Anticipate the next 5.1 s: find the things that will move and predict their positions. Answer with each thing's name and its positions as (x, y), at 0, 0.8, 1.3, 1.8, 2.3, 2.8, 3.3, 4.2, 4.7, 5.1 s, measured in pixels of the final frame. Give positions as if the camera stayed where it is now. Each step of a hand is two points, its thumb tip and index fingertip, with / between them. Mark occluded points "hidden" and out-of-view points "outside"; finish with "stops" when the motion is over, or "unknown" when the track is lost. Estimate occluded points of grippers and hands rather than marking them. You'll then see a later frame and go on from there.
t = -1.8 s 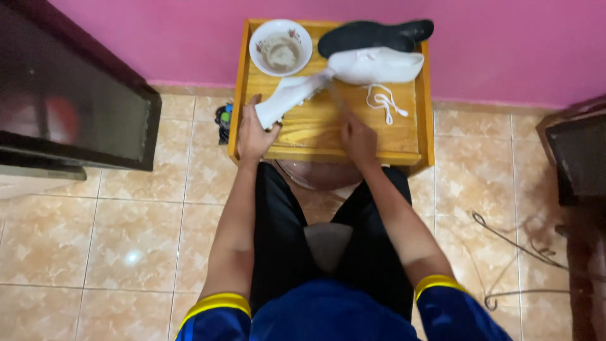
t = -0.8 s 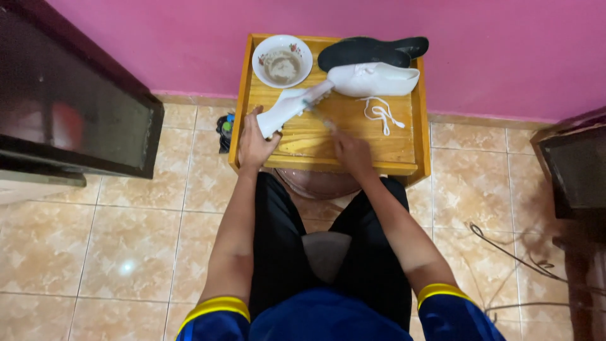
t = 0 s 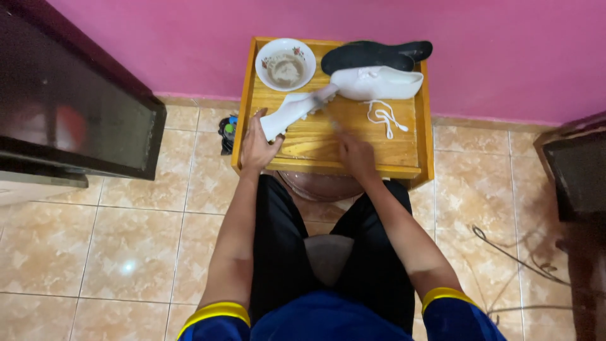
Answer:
small scrubbing brush: (329, 117) (339, 108) (334, 112) (337, 107) (329, 119) (317, 124) (337, 115) (343, 111) (346, 107) (343, 111)
right hand: (341, 142)/(336, 135) (345, 136)/(344, 131) (344, 136)/(341, 130) (345, 130)/(343, 114) (340, 143)/(336, 137) (335, 146)/(333, 143) (345, 135)/(344, 136) (348, 132)/(350, 125) (351, 130)/(349, 120) (347, 131)/(349, 135)

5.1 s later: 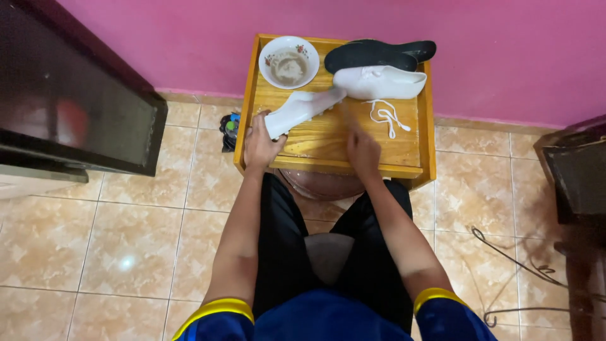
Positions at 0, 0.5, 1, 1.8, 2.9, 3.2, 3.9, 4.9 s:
small scrubbing brush: (347, 112) (347, 112) (333, 117) (346, 109) (353, 107) (333, 119) (331, 118) (346, 108)
right hand: (350, 132)/(352, 136) (351, 136)/(350, 122) (343, 139)/(340, 134) (350, 134)/(351, 128) (357, 129)/(357, 128) (341, 140)/(339, 135) (342, 139)/(337, 130) (351, 133)/(349, 117)

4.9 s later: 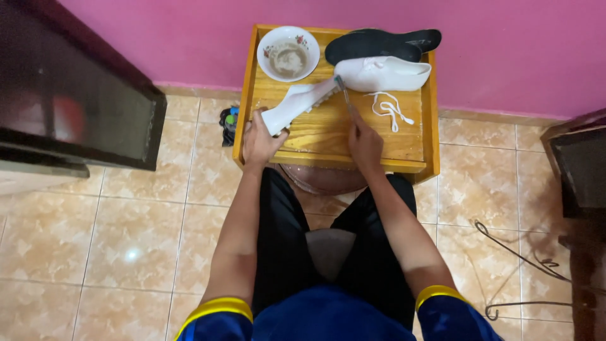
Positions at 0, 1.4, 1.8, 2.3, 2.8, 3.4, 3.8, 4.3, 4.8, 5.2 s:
small scrubbing brush: (347, 101) (345, 103) (350, 98) (348, 98) (343, 104) (349, 98) (334, 108) (345, 103) (355, 100) (337, 108)
right hand: (353, 126)/(351, 110) (350, 128)/(349, 120) (356, 124)/(356, 108) (353, 124)/(352, 108) (349, 131)/(347, 125) (354, 123)/(353, 111) (343, 131)/(344, 135) (351, 125)/(350, 127) (356, 122)/(355, 108) (347, 132)/(347, 133)

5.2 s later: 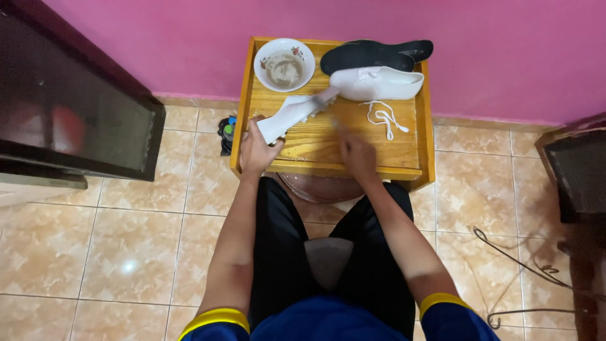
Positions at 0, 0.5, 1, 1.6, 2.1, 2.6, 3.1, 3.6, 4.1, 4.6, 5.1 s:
small scrubbing brush: (332, 117) (340, 112) (345, 107) (309, 132) (338, 114) (342, 108) (329, 115) (327, 116) (341, 110) (346, 109) (339, 112)
left hand: (282, 141)/(261, 120) (281, 139)/(260, 120) (281, 139)/(261, 120) (283, 139)/(259, 122) (284, 145)/(264, 123) (279, 140)/(263, 108) (276, 141)/(267, 116) stops
right hand: (342, 140)/(343, 142) (346, 136)/(347, 134) (349, 131)/(350, 119) (328, 152)/(329, 149) (342, 141)/(341, 137) (349, 136)/(345, 116) (338, 143)/(334, 133) (340, 141)/(331, 125) (347, 135)/(343, 123) (350, 134)/(349, 113) (344, 137)/(341, 134)

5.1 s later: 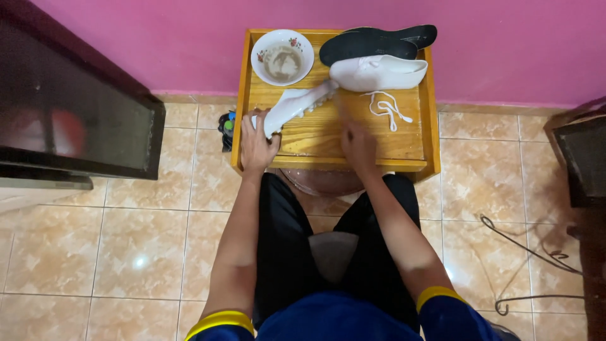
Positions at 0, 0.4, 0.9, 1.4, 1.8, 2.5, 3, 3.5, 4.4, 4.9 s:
small scrubbing brush: (341, 104) (344, 100) (341, 100) (338, 108) (338, 106) (330, 108) (337, 103) (336, 102) (313, 119) (323, 109)
right hand: (346, 130)/(343, 127) (350, 127)/(346, 112) (346, 127)/(343, 114) (343, 133)/(342, 131) (343, 128)/(341, 120) (341, 132)/(336, 125) (344, 127)/(340, 118) (345, 129)/(341, 116) (324, 142)/(321, 137) (338, 136)/(337, 140)

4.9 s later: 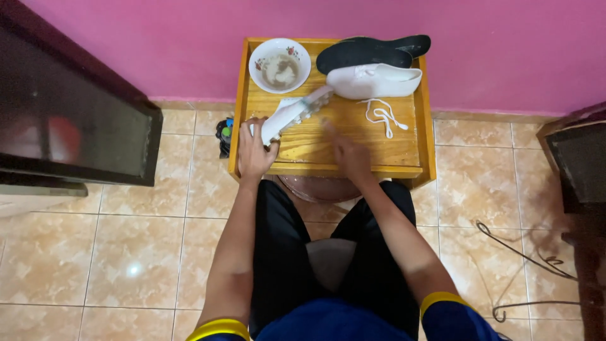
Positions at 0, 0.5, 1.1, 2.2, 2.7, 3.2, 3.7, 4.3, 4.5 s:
white soccer cleat: (291, 112) (291, 111) (290, 113) (291, 112) (291, 111) (292, 109) (295, 115) (304, 146) (306, 144)
small scrubbing brush: (320, 117) (333, 114) (324, 117) (332, 120) (337, 109) (368, 105) (372, 107) (334, 160) (342, 156)
left hand: (275, 142)/(266, 120) (273, 142)/(265, 119) (274, 142)/(265, 120) (275, 141)/(265, 118) (273, 141)/(263, 117) (274, 140)/(260, 113) (276, 143)/(265, 118) (283, 168)/(274, 144) (285, 170)/(275, 144)
right hand: (335, 143)/(334, 148) (339, 137)/(336, 133) (334, 142)/(330, 135) (338, 141)/(339, 145) (342, 131)/(339, 119) (371, 133)/(372, 107) (379, 127)/(376, 126) (346, 176)/(342, 170) (352, 174)/(351, 161)

